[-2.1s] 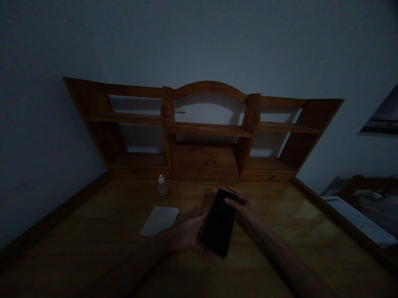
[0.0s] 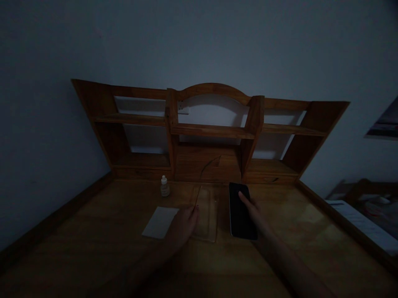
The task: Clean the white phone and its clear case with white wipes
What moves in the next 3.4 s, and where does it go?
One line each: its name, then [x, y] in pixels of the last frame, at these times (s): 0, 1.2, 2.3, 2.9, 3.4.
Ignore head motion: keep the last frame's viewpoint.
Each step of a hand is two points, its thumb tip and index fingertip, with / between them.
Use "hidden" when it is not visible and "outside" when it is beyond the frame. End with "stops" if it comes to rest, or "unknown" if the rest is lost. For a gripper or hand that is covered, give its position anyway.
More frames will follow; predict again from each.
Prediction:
smartphone with black screen: [242, 212] [236, 223] stops
clear phone case: [204, 214] [207, 225] stops
left hand: [200, 207]/[198, 221] [196, 218]/[191, 227] stops
right hand: [239, 193]/[237, 196] [235, 203]/[235, 197] [234, 209]/[238, 198] stops

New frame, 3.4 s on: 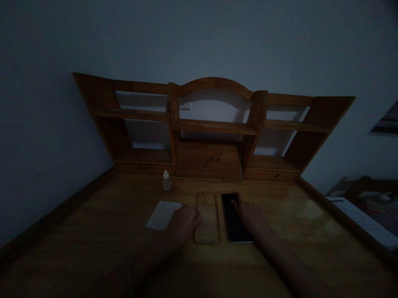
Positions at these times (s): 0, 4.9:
white wipe: [162, 215] [178, 196]
small bottle with white cap: [167, 182] [177, 168]
left hand: [198, 213]/[194, 221] [175, 203]/[183, 197]
right hand: [234, 203]/[238, 193] [172, 167]/[177, 172]

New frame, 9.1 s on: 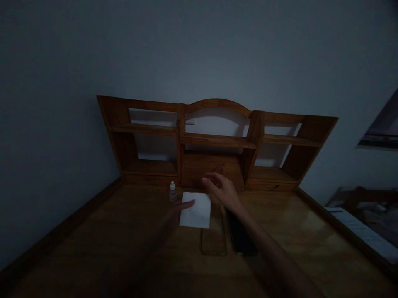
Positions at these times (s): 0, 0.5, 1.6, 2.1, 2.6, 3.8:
clear phone case: [213, 233] [213, 233] [213, 233] [213, 233] [213, 233] [206, 229]
white wipe: [196, 210] [231, 190] [214, 217] [214, 217] [213, 218] [220, 204]
left hand: [198, 200]/[202, 202] [208, 205]/[207, 201] unknown
right hand: [204, 179]/[204, 177] [233, 192]/[234, 200] [224, 223]/[212, 216] [224, 222]/[213, 215] [226, 224]/[212, 216] [229, 211]/[220, 199]

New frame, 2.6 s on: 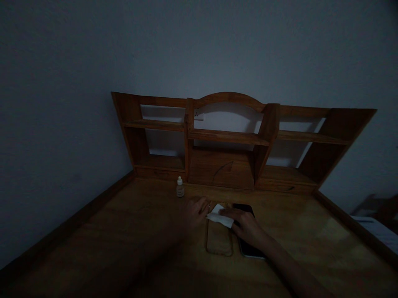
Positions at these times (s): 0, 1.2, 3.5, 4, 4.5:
clear phone case: [219, 229] [212, 226] [217, 216] [216, 223] [215, 230]
white wipe: [220, 216] [227, 202] [217, 215] [227, 201] [225, 205]
left hand: [210, 205]/[210, 205] [206, 217]/[210, 200] [215, 209]/[219, 204] unknown
right hand: [233, 223]/[219, 214] [236, 211]/[228, 197] [219, 233]/[206, 214] [228, 223]/[215, 203] [224, 223]/[214, 204]

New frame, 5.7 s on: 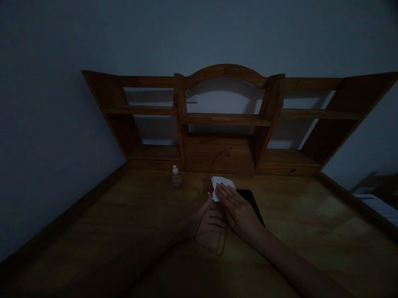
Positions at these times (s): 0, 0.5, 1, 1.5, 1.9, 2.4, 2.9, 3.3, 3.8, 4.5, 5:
white wipe: [222, 187] [223, 188] [223, 188] [222, 188] [223, 187] [219, 185] [222, 186] [224, 187] [222, 188] [215, 195] [221, 187]
left hand: [210, 194]/[226, 218] [210, 193]/[228, 218] [209, 192]/[229, 213] [213, 195]/[229, 212] [210, 193]/[229, 210] [207, 190]/[227, 201] [209, 190]/[228, 208] [210, 190]/[225, 213] [208, 190]/[228, 216] [207, 190]/[225, 210] [207, 189]/[229, 211]
right hand: [227, 206]/[215, 190] [226, 207]/[215, 192] [229, 203]/[221, 191] [220, 209]/[218, 187] [225, 207]/[215, 189] [219, 209]/[211, 192] [220, 207]/[214, 189] [227, 203]/[215, 191] [227, 204]/[214, 196] [220, 210]/[211, 200] [218, 212]/[213, 191]

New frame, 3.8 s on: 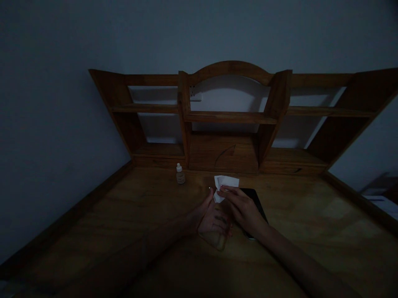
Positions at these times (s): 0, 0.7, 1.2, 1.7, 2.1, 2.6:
white wipe: [225, 186] [219, 193] [225, 185] [223, 188] stops
right hand: [230, 202]/[218, 194] [223, 208]/[214, 198] [221, 210]/[217, 189] [223, 210]/[213, 195] [229, 203]/[219, 192] [229, 204]/[220, 192]

